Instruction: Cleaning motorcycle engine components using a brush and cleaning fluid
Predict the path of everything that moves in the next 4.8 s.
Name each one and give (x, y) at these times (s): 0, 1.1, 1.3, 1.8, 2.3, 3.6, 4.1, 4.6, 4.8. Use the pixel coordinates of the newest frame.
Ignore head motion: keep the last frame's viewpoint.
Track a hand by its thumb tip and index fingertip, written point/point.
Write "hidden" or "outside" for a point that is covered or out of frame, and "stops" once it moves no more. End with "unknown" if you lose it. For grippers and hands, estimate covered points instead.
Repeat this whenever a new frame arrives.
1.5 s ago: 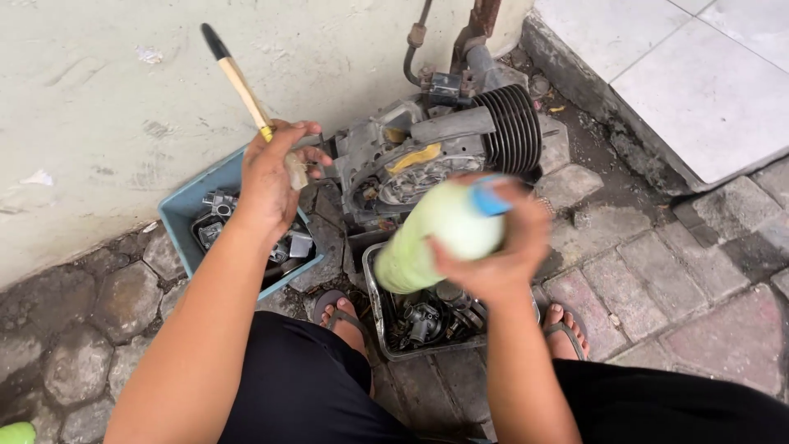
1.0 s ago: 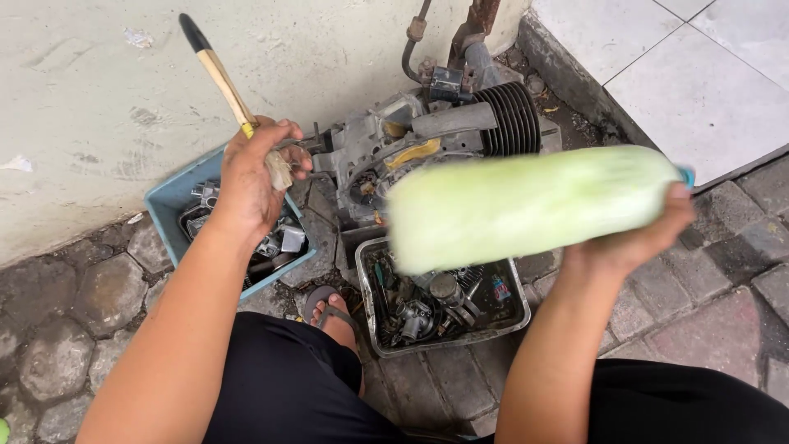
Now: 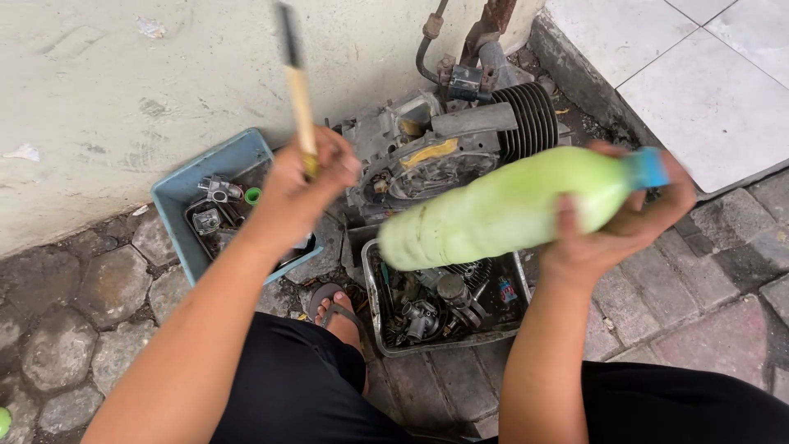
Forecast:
plastic bottle of green soapy liquid with blue cap: (518, 207) (450, 256) (439, 278) (440, 279) (436, 280) (452, 296) (454, 297) (450, 305) (450, 305)
wooden paintbrush with black handle tip: (300, 99) (432, 197) (379, 144) (314, 99) (334, 100) (360, 105) stops
left hand: (355, 167)/(342, 164) (438, 263)/(414, 212) (405, 191)/(379, 175) (355, 140)/(334, 145) (366, 143)/(345, 147) (380, 150)/(364, 142) (378, 152)/(362, 145) stops
right hand: (569, 194)/(651, 172) (438, 257)/(449, 217) (419, 285)/(438, 247) (425, 264)/(442, 241) (414, 267)/(432, 242) (433, 276)/(452, 258) (435, 273)/(456, 258) (428, 283)/(446, 266) (431, 281)/(446, 266)

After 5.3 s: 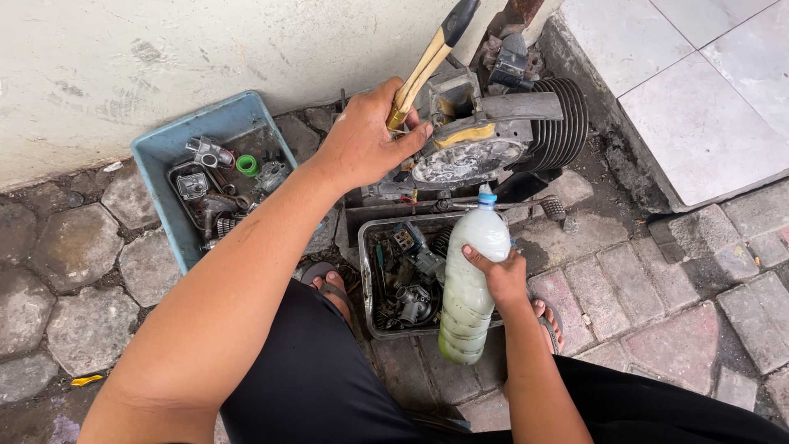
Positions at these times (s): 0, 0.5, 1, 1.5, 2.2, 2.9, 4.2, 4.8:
plastic bottle of green soapy liquid with blue cap: (473, 280) (480, 261) (469, 261) (461, 271) (487, 263) (589, 254) (564, 242) (566, 237)
wooden paintbrush with black handle tip: (418, 76) (418, 76) (418, 75) (419, 75) (421, 74) (460, 68) (445, 68) (444, 73)
left hand: (429, 127)/(409, 120) (429, 126)/(410, 119) (431, 124)/(414, 118) (432, 125)/(415, 118) (436, 123)/(417, 116) (478, 104)/(459, 102) (457, 110)/(442, 110) (454, 116)/(437, 115)
right hand: (465, 250)/(489, 244) (470, 237)/(490, 221) (450, 244)/(467, 226) (440, 254)/(459, 232) (475, 240)/(497, 228) (573, 242)/(619, 250) (572, 227)/(604, 220) (515, 198)/(553, 162)

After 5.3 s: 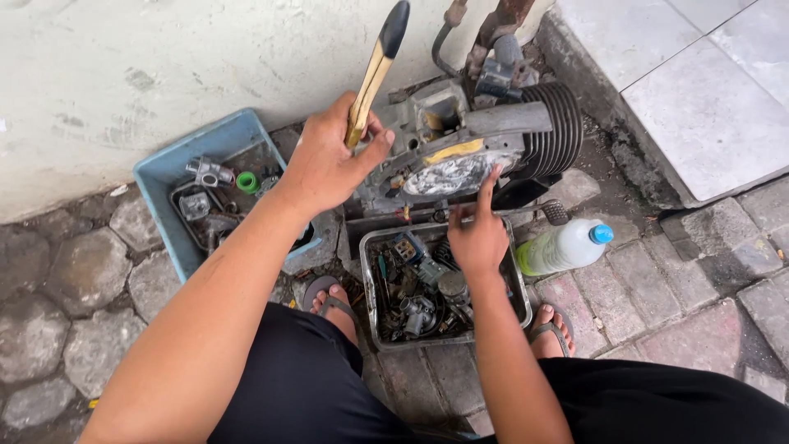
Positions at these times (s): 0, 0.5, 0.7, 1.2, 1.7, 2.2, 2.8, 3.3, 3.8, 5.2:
wooden paintbrush with black handle tip: (371, 89) (508, 113) (524, 151) (523, 197) (495, 203) (444, 232) (465, 216) (470, 215) (490, 218) (462, 212)
left hand: (392, 136)/(376, 134) (471, 179)/(458, 145) (461, 191)/(441, 124) (427, 161)/(421, 147) (430, 154)/(421, 158) (417, 155)/(410, 168) (417, 159)/(410, 171) (418, 157)/(411, 165) (417, 156)/(402, 155) (414, 164)/(403, 160)
right hand: (459, 212)/(494, 174) (450, 112)/(467, 114) (489, 159)/(509, 175) (512, 214)/(518, 207) (488, 231)/(498, 226) (457, 248)/(461, 237) (465, 238)/(468, 230) (469, 241)/(475, 232) (491, 241)/(503, 237) (457, 232)/(458, 220)

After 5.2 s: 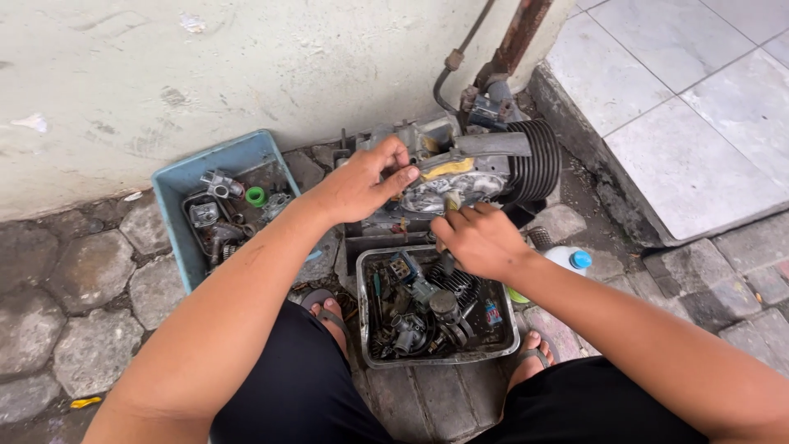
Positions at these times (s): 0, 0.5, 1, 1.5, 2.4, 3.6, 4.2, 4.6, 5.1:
wooden paintbrush with black handle tip: (451, 222) (455, 218) (427, 222) (434, 217) (432, 235) (491, 214) (484, 223) (486, 224) (491, 218)
right hand: (446, 241)/(447, 229) (453, 232)/(461, 231) (427, 236)/(432, 233) (425, 218)/(428, 217) (440, 251)/(437, 238) (490, 228)/(492, 218) (480, 224)/(485, 221) (485, 229)/(489, 220) (490, 222)/(493, 217)

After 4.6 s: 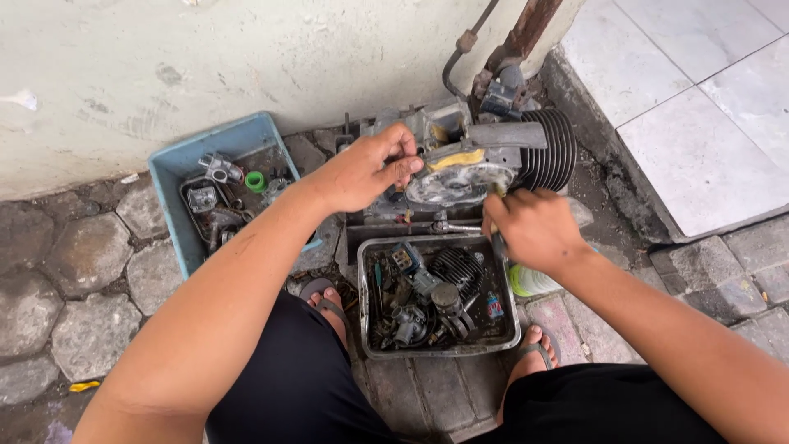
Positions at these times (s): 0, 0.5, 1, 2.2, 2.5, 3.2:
wooden paintbrush with black handle tip: (497, 220) (502, 214) (502, 215) (516, 204) (503, 212) (422, 238)
right hand: (495, 225)/(501, 216) (501, 218)/(505, 212) (495, 224)/(504, 220) (505, 212)/(513, 206) (503, 231)/(503, 216) (434, 253)/(433, 245)

